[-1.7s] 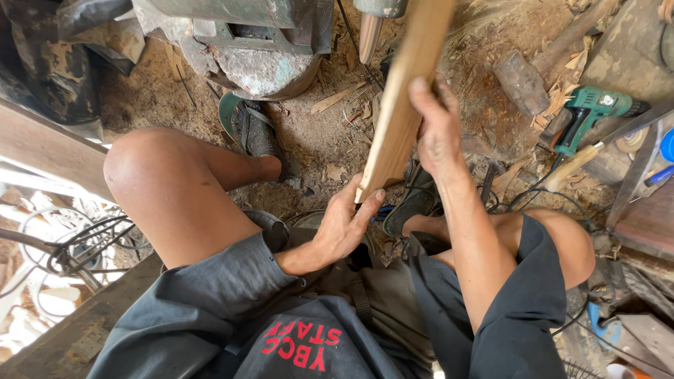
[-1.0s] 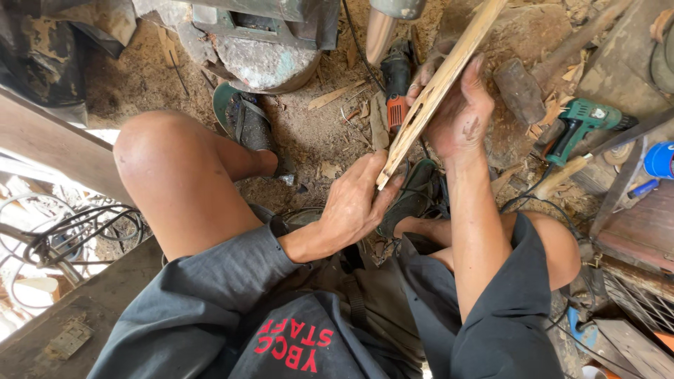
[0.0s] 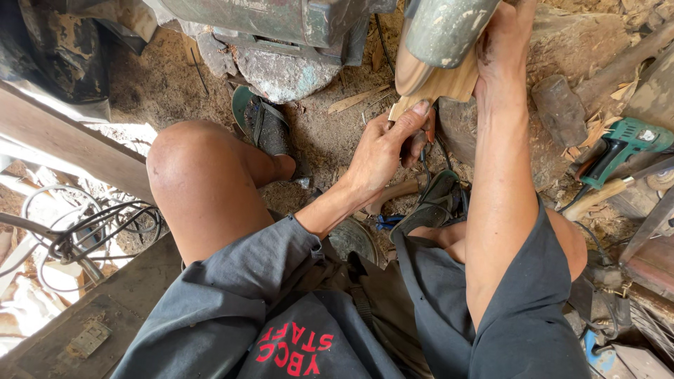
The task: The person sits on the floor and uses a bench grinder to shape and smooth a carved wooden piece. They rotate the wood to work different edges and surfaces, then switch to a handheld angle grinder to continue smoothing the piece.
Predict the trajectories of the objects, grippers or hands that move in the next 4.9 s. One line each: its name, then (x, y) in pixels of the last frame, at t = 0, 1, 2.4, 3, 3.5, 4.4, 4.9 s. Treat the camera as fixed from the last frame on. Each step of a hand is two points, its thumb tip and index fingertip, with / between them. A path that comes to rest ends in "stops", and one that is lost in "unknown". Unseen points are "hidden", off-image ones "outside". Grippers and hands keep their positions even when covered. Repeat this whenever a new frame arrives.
carved wooden sheath piece: (451, 76) (428, 80) (465, 138) (450, 147) (466, 144) (442, 91) (453, 81)
left hand: (420, 104)/(423, 137) (392, 165)/(401, 181) (406, 243)/(398, 215) (429, 262)/(416, 211) (451, 258)/(450, 204) (423, 161)/(421, 151) (427, 147)/(424, 137)
right hand: outside (428, 57)/(475, 22) (518, 125)/(450, 123) (491, 107)/(448, 105) (485, 119)/(463, 115) (466, 49)/(469, 25) (484, 32)/(478, 6)

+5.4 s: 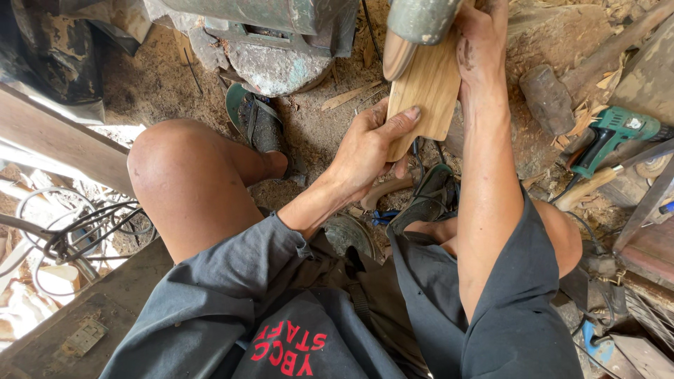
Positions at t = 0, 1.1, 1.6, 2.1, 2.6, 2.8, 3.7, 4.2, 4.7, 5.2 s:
carved wooden sheath piece: (432, 68) (415, 96) (414, 99) (423, 97) (503, 66) (511, 66) (490, 105) (505, 106) (498, 117) (502, 112)
left hand: (415, 110)/(423, 110) (396, 173)/(403, 166) (399, 197)/(407, 188) (404, 164)/(409, 164) (432, 193)/(417, 147) (433, 198)/(414, 146) (425, 181)/(428, 160) (417, 174)/(426, 169) (409, 173)/(418, 172) (405, 169)/(416, 172)
right hand: (452, 10)/outside (414, 69)/(440, 26) (411, 94)/(437, 42) (425, 59)/(453, 0) (526, 50)/(489, 36) (528, 55)/(489, 47) (534, 76)/(474, 61) (585, 82)/(522, 60) (590, 89)/(527, 72) (587, 93)/(538, 73)

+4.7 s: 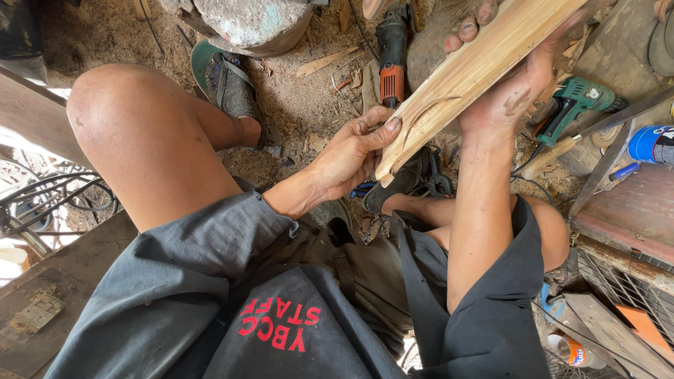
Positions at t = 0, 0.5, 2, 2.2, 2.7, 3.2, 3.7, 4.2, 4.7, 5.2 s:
carved wooden sheath piece: (482, 63) (486, 58) (392, 132) (395, 81) (382, 111) stops
left hand: (393, 123)/(402, 124) (389, 121)/(399, 125) (398, 121)/(397, 111) (407, 80)/(408, 81) (383, 125)/(389, 112) (379, 127)/(383, 109) (379, 128)/(381, 109) (378, 125)/(381, 107) stops
right hand: (569, 34)/(510, 18) (567, 35)/(521, 19) (444, 24)/outside outside (410, 37)/outside (407, 43)/(425, 6) (409, 44)/(418, 11) (410, 41)/(417, 7) (410, 40)/(416, 7) (410, 41)/(427, 11)

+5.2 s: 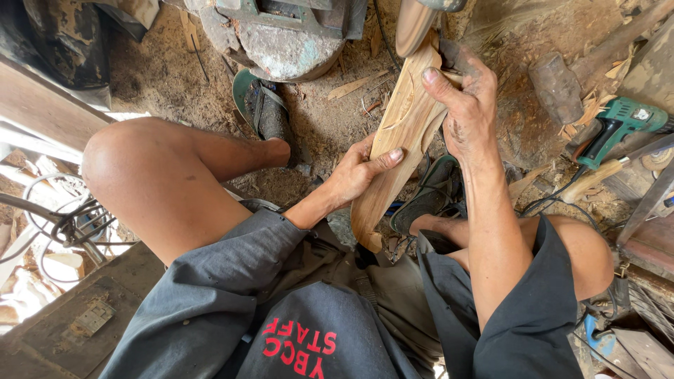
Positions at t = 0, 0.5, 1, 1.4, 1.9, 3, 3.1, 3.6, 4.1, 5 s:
carved wooden sheath piece: (401, 140) (403, 141) (405, 137) (406, 135) (411, 137) (408, 129) (410, 128) (419, 99) (410, 134) (434, 142)
left hand: (399, 154)/(402, 132) (401, 156)/(403, 133) (403, 154)/(406, 129) (406, 153)/(405, 127) (411, 155)/(414, 132) (411, 147)/(413, 128) (412, 147)/(413, 126) (410, 146)/(398, 126) (413, 150)/(417, 131) (410, 186)/(404, 122)
right hand: (429, 78)/(448, 45) (433, 85)/(438, 55) (431, 78)/(434, 47) (432, 76)/(436, 47) (434, 85)/(438, 54) (434, 72)/(453, 49) (438, 73)/(450, 45) (447, 74)/(445, 46) (428, 69)/(432, 43) (443, 154)/(459, 121)

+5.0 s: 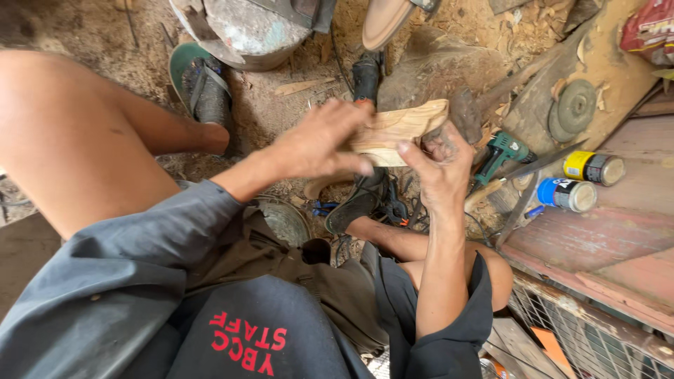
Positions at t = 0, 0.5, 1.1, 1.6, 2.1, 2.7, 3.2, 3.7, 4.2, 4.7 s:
carved wooden sheath piece: (392, 135) (377, 142) (322, 137) (335, 125) (335, 125) (334, 128) (335, 129) stops
left hand: (366, 172)/(366, 116) (380, 175)/(383, 127) (333, 96)/(335, 92) (339, 65)/(355, 69) (348, 68)/(356, 66) (354, 67)/(358, 65) (355, 68)/(356, 68) (356, 69)/(355, 68) stops
right hand: (400, 144)/(414, 120) (410, 132)/(403, 105) (324, 143)/(340, 104) (325, 128)/(354, 97) (332, 124)/(347, 97) (337, 124)/(350, 92) (341, 124)/(355, 92) (342, 125)/(355, 94) (343, 126)/(355, 96) (344, 129)/(355, 100)

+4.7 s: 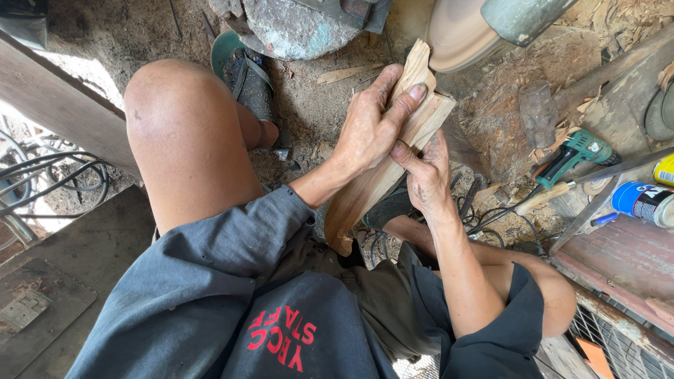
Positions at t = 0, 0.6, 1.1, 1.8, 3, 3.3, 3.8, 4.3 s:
carved wooden sheath piece: (388, 151) (387, 156) (386, 166) (448, 146) (350, 85) (341, 82) (388, 71) (496, 79)
black and orange angle grinder: (421, 69) (421, 69) (421, 69) (421, 69) (421, 69) (403, 66) (477, 109) outside
left hand: (419, 90)/(414, 83) (417, 97)/(411, 91) (388, 139)/(399, 135) (399, 148)/(407, 161) (330, 106)/(321, 106) (307, 97)/(302, 94) (330, 93)/(338, 102) (430, 100)/(428, 94)
right hand: (396, 148)/(408, 109) (396, 152)/(407, 114) (390, 164)/(406, 136) (498, 131)/(475, 115) (392, 107)/(424, 81) (382, 104)/(408, 91) (428, 149)/(435, 137) (644, 291)/(653, 235)

